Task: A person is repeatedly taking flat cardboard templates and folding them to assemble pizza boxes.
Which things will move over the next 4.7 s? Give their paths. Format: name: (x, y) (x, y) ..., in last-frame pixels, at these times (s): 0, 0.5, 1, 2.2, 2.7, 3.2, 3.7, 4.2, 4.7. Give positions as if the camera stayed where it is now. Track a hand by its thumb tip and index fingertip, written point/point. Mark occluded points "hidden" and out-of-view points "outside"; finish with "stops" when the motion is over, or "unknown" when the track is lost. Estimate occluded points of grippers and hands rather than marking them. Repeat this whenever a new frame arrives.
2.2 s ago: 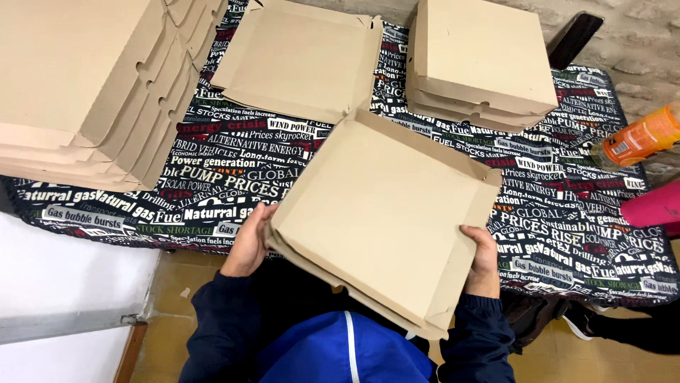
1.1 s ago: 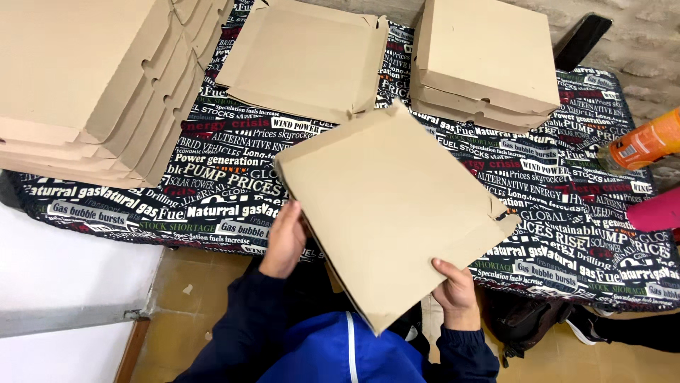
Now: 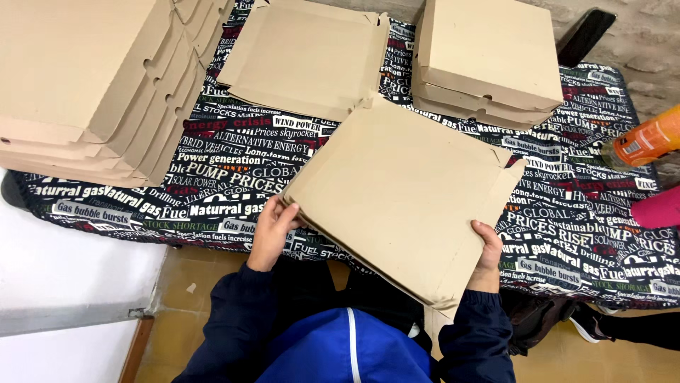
flattened cardboard pizza box: (404, 199) (393, 206) (389, 243) (392, 180) (349, 98) (305, 49) (305, 44) (305, 48) (310, 50)
left hand: (296, 204)/(292, 193) (272, 217)/(288, 206) (290, 207)/(309, 218) (279, 210)/(303, 205) (255, 137)/(274, 125) (295, 112)/(300, 113) (317, 100)/(314, 84) (324, 104)/(324, 107) (328, 114)/(329, 116)
right hand: (473, 228)/(469, 213) (481, 230)/(473, 213) (483, 221)/(462, 206) (468, 226)/(457, 198) (469, 217)/(451, 196) (460, 221)/(444, 211) (452, 216)/(436, 208) stops

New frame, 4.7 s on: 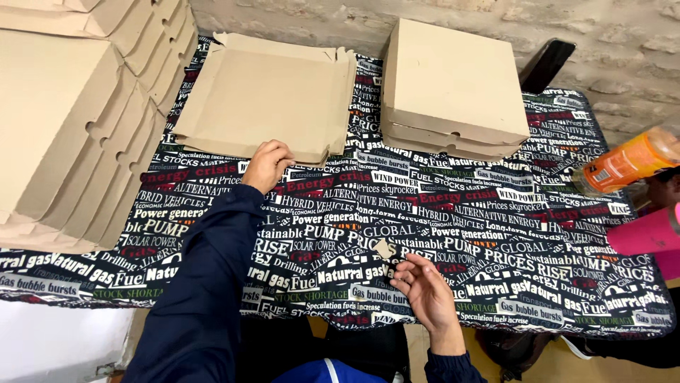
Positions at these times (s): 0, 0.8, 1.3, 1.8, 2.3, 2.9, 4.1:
brown cardboard pizza box: (457, 79) (457, 79) (457, 79) (458, 78) (457, 88) (399, 158) (298, 244)
left hand: (292, 159)/(293, 160) (304, 167)/(297, 166) (297, 164)/(291, 158) (293, 169)/(292, 166) (292, 170)/(290, 168) (342, 207)/(321, 180) (205, 294)/(197, 259)
right hand: (425, 266)/(407, 256) (423, 264)/(406, 255) (426, 206)/(415, 206) (449, 137)/(460, 106) (456, 139)/(458, 124) (435, 217)/(439, 203) (436, 322)/(420, 303)

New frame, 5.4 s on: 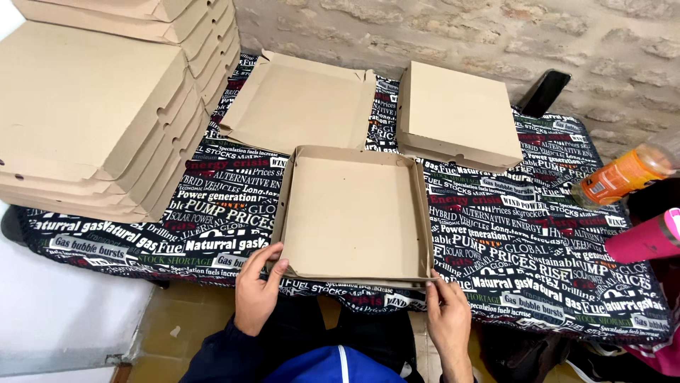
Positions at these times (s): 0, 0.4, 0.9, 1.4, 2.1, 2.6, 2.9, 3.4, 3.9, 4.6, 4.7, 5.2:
brown cardboard pizza box: (355, 218) (352, 215) (346, 211) (347, 210) (388, 231) (399, 238) (398, 245) (398, 243) (399, 248) stops
left hand: (284, 261)/(281, 246) (283, 269)/(273, 246) (271, 260)/(268, 243) (273, 256)/(263, 236) (327, 306)/(329, 280) (332, 298)/(336, 293) (290, 255)/(284, 234) (294, 256)/(294, 239) (300, 258)/(291, 252) (301, 264)/(296, 248) (301, 263)/(297, 249) (300, 268)/(300, 247)
right hand: (429, 286)/(433, 268) (427, 285)/(431, 276) (421, 281)/(421, 275) (413, 274)/(432, 254) (458, 272)/(483, 273) (424, 302)/(453, 278) (444, 306)/(464, 280) (455, 300)/(464, 274) stops

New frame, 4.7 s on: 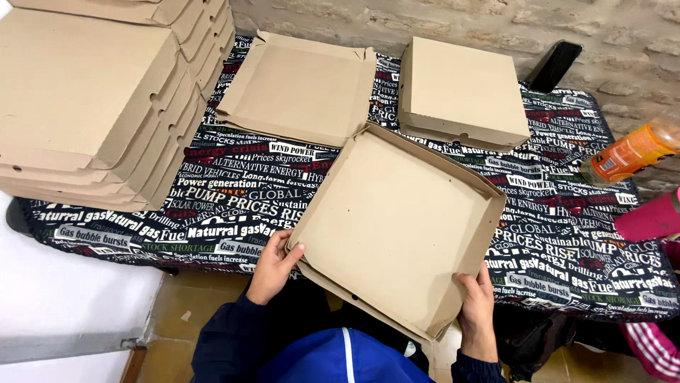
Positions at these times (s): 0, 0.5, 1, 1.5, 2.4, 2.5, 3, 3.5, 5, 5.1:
brown cardboard pizza box: (396, 231) (396, 231) (380, 252) (375, 204) (408, 212) (411, 213) (427, 224) (403, 243) (377, 233) (381, 234)
left hand: (302, 247)/(298, 233) (301, 252)/(301, 231) (302, 249)/(308, 231) (349, 263)/(341, 244) (312, 244)/(325, 236) (327, 250)/(339, 246) (334, 250)/(353, 247) (295, 225)/(286, 204) (295, 225)/(304, 220) (300, 224)/(308, 219)
right hand: (458, 276)/(463, 257) (460, 278)/(466, 255) (463, 272)/(460, 255) (418, 262)/(428, 245) (516, 282)/(482, 244) (513, 281)/(487, 244) (455, 276)/(448, 265) (479, 273)/(465, 257) (494, 268)/(454, 231) (463, 267)/(452, 254)

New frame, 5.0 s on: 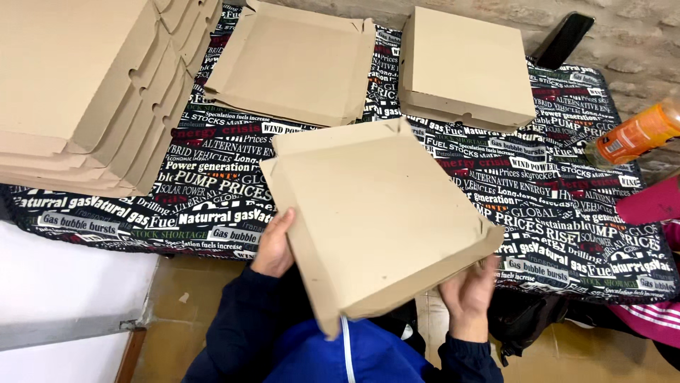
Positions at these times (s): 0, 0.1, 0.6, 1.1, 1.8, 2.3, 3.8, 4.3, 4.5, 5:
brown cardboard pizza box: (377, 218) (381, 218) (397, 219) (382, 202) (387, 211) (397, 249) (373, 245) (353, 148) (319, 77) (291, 65)
left hand: (292, 210)/(301, 205) (296, 210)/(305, 203) (312, 224)/(321, 215) (367, 300)/(373, 264) (322, 244)/(337, 236) (281, 217)/(301, 213) (278, 238)/(289, 229) (274, 199)/(279, 178) (263, 135)/(265, 115) (299, 114)/(302, 119)
right hand: (497, 255)/(456, 216) (464, 252)/(452, 238) (486, 247)/(464, 218) (428, 253)/(416, 241) (450, 248)/(436, 231) (490, 263)/(472, 243) (514, 236)/(485, 209) (505, 220)/(473, 194) (493, 229)/(458, 213) (443, 231)/(435, 227)

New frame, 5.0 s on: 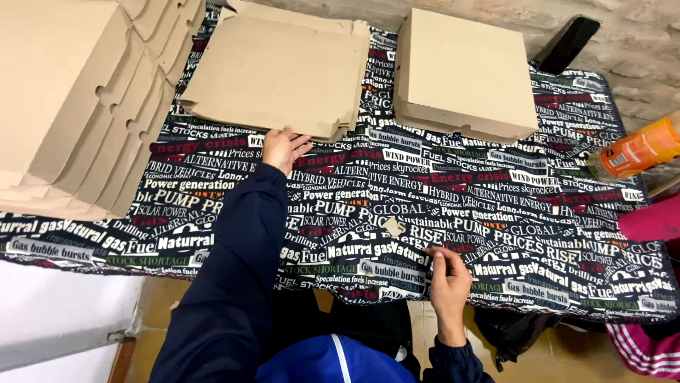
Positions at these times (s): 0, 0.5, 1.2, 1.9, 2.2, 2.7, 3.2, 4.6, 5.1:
cardboard pizza box lid: (469, 71) (469, 71) (469, 71) (476, 72) (473, 72) (478, 109) (471, 171) (511, 239) (456, 296)
cardboard pizza box base: hidden hidden hidden hidden hidden (410, 92) (394, 206) (266, 92) (341, 175)
left hand: (287, 126)/(291, 131) (299, 133)/(305, 144) (348, 159)/(343, 144) (347, 199)/(339, 176) (344, 197)/(338, 176) (340, 196)/(336, 179) (374, 204)/(361, 183) (227, 197)/(192, 167) (259, 248)/(235, 206)
right hand: (439, 255)/(431, 250) (439, 255)/(430, 251) (434, 253)/(427, 253) (465, 133)/(480, 104) (469, 130)/(476, 109) (473, 146)/(476, 139) (483, 232)/(478, 209) (504, 299)/(500, 288) (459, 302)/(422, 315)

